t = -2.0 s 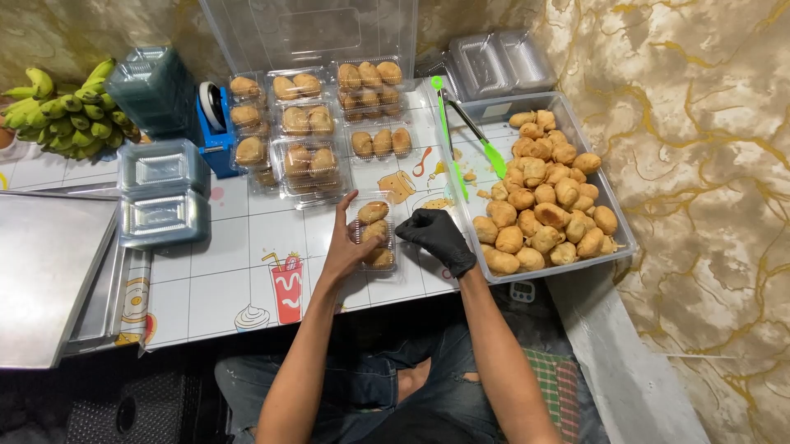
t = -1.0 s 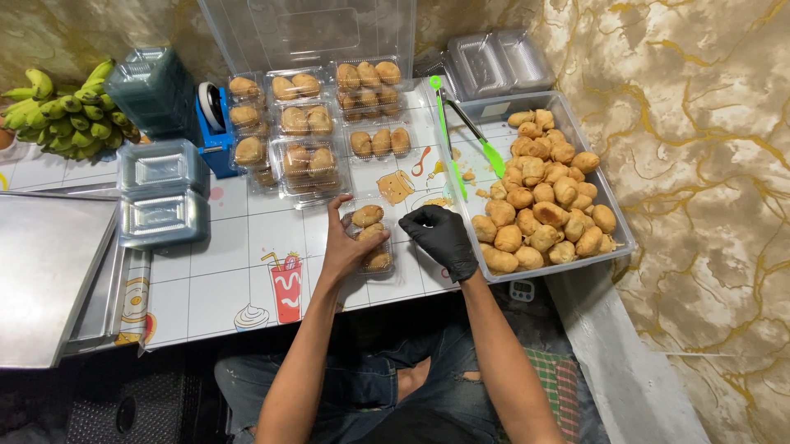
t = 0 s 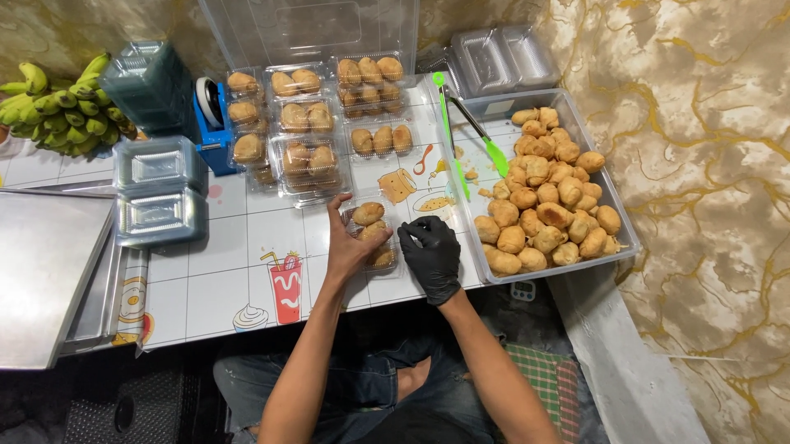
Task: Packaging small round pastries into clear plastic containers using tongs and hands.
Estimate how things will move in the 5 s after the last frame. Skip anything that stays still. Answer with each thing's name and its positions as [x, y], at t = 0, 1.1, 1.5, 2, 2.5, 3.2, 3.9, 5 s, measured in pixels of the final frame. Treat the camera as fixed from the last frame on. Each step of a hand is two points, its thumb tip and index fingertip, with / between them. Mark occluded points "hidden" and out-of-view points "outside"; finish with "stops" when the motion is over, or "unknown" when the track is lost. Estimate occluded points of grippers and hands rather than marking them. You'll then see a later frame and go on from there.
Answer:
clear clamshell box with three pastries: [373, 236] [373, 237] [374, 237] [376, 240] [376, 240] [375, 239] [382, 250] [386, 134]
left hand: [392, 234]/[349, 193] [395, 240]/[353, 196] [394, 237]/[351, 193] [395, 240]/[356, 195] [395, 240]/[359, 195] [393, 236]/[357, 196] [396, 245]/[372, 198] [334, 235]/[343, 244]
right hand: [403, 229]/[404, 228] [398, 222]/[393, 225] [392, 230]/[393, 227] [394, 229]/[396, 230] [395, 228]/[397, 234] [394, 227]/[396, 234] [388, 253]/[392, 251] [386, 131]/[392, 151]

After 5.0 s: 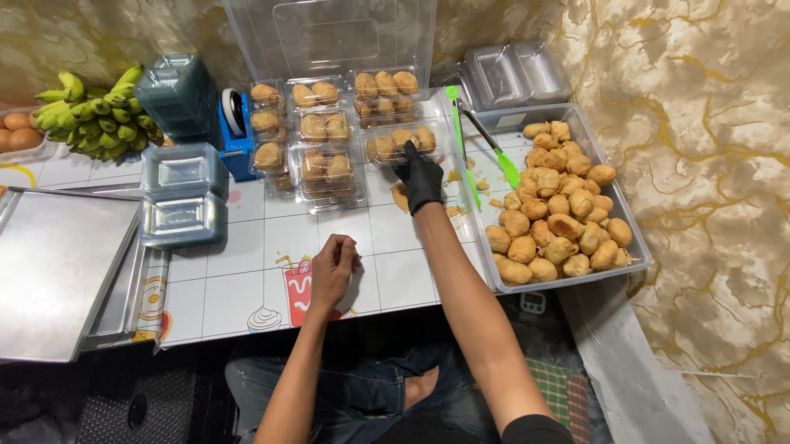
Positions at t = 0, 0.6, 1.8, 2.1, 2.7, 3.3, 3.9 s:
left hand: [348, 239]/[356, 248] [354, 240]/[360, 253] [354, 240]/[360, 252] [356, 246]/[357, 243] [368, 248]/[363, 248] stops
right hand: [401, 140]/[406, 160] [384, 145]/[387, 167] [391, 144]/[385, 158] [393, 179]/[395, 180] [423, 225]/[422, 221] [482, 95]/[501, 83] [501, 85]/[503, 79]

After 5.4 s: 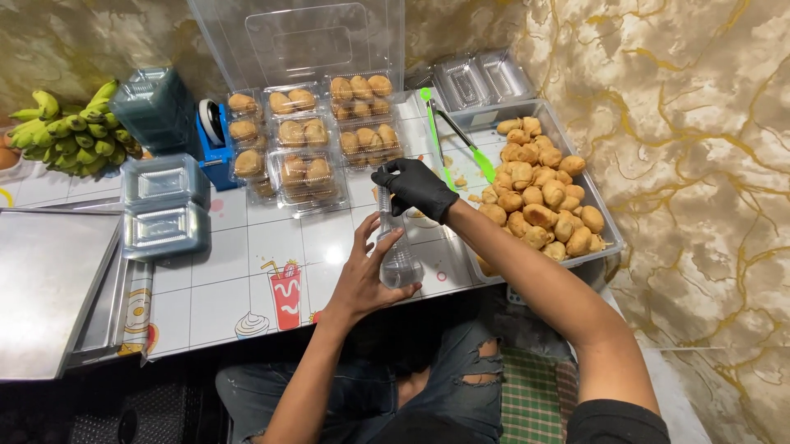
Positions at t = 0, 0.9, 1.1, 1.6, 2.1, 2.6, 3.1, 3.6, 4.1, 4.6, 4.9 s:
stack of empty clear clamshell boxes: [394, 234] [388, 226] [387, 225] [385, 225] [383, 224] [384, 225] [382, 226] [383, 225] [389, 224] [345, 226] [329, 228]
left hand: [422, 286]/[403, 227] [414, 286]/[400, 227] [413, 288]/[399, 227] [408, 284]/[397, 226] [404, 284]/[394, 224] [404, 280]/[393, 221] [400, 274]/[389, 220] [400, 274]/[389, 218] [394, 269]/[384, 225] [368, 279]/[333, 233] [335, 283]/[276, 238]
right hand: [373, 174]/[382, 175] [394, 251]/[394, 238] [397, 250]/[394, 238] [393, 274]/[389, 239] [399, 273]/[391, 238] [401, 265]/[394, 232] [402, 255]/[399, 227] [394, 259]/[397, 230] [400, 251]/[402, 228] [417, 240]/[409, 232] [406, 264]/[396, 257]

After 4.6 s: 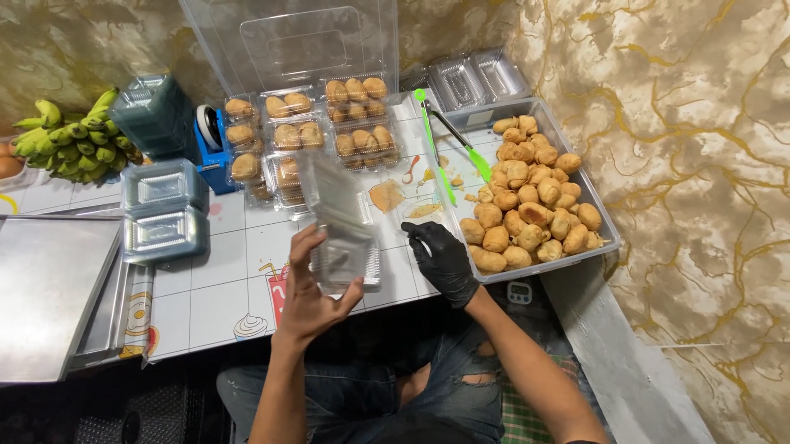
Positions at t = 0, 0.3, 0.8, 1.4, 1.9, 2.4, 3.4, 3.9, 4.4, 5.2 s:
stack of empty clear clamshell boxes: [336, 224] [319, 228] [360, 230] [382, 251] [366, 251] [354, 207] [464, 99] [484, 69] [483, 74] [477, 74]
single open clear clamshell box: [365, 261] [365, 261] [365, 261] [365, 261] [365, 261] [365, 261] [365, 261] [365, 261] [365, 261] [396, 241]
left hand: [362, 277]/[325, 232] [330, 282]/[270, 238] [356, 285]/[307, 234] [305, 295]/[329, 225] [341, 254]/[346, 231] [351, 243]/[339, 220] [346, 261]/[338, 261] [349, 267]/[339, 267] [348, 263]/[342, 266] [365, 254]/[362, 232]
right hand: [413, 239]/[404, 231] [403, 263]/[394, 256] [422, 208]/[405, 222] [409, 211]/[412, 210] [407, 216]/[403, 209] [391, 237]/[380, 247] [470, 126]/[473, 141] [487, 80]/[485, 91] [497, 91]/[504, 90] [390, 279]/[383, 267]

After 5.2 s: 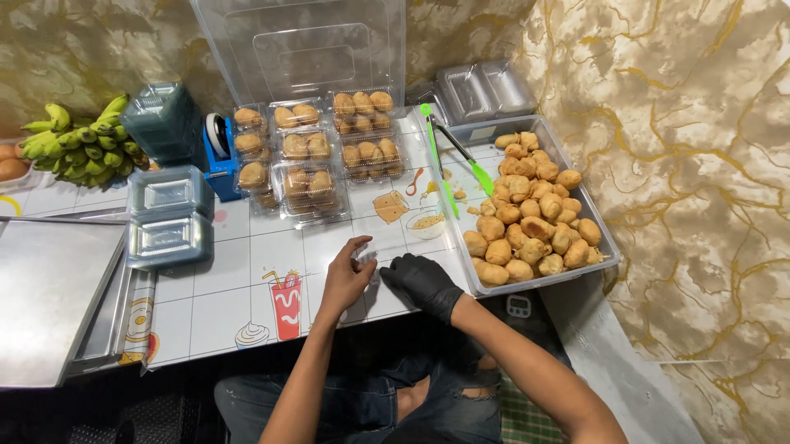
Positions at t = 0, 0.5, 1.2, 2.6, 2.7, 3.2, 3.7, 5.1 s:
green-tipped metal tongs: [454, 159] [454, 159] [454, 161] [527, 167] [528, 185] [527, 219] [538, 198] [440, 205]
round golden pastry: hidden hidden hidden [477, 245] [477, 245] [477, 245] [481, 226] [397, 252]
left hand: [373, 262]/[370, 241] [363, 269]/[362, 232] [362, 273]/[364, 233] [371, 267]/[368, 230] [371, 267]/[369, 231] [373, 268]/[372, 230] stops
right hand: [395, 288]/[388, 275] [415, 196]/[418, 178] [424, 149]/[448, 136] [520, 172]/[528, 138] [529, 189]/[537, 152] [511, 225]/[524, 194] [528, 194]/[552, 166] [446, 194]/[466, 179]

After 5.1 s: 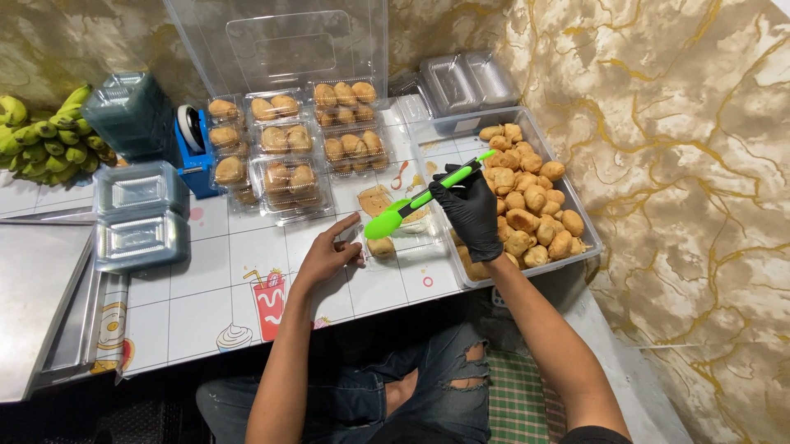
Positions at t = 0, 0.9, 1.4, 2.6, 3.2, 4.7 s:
green-tipped metal tongs: [427, 196] [578, 203] [569, 230] [545, 211] [527, 227] [474, 218]
round golden pastry: hidden [464, 236] [464, 236] [464, 236] [464, 236] [414, 230]
right hand: [431, 185]/[451, 169] [574, 203]/[613, 191] [566, 242]/[589, 207] [543, 219]/[566, 182] [517, 233]/[540, 204] [469, 212]/[494, 200]

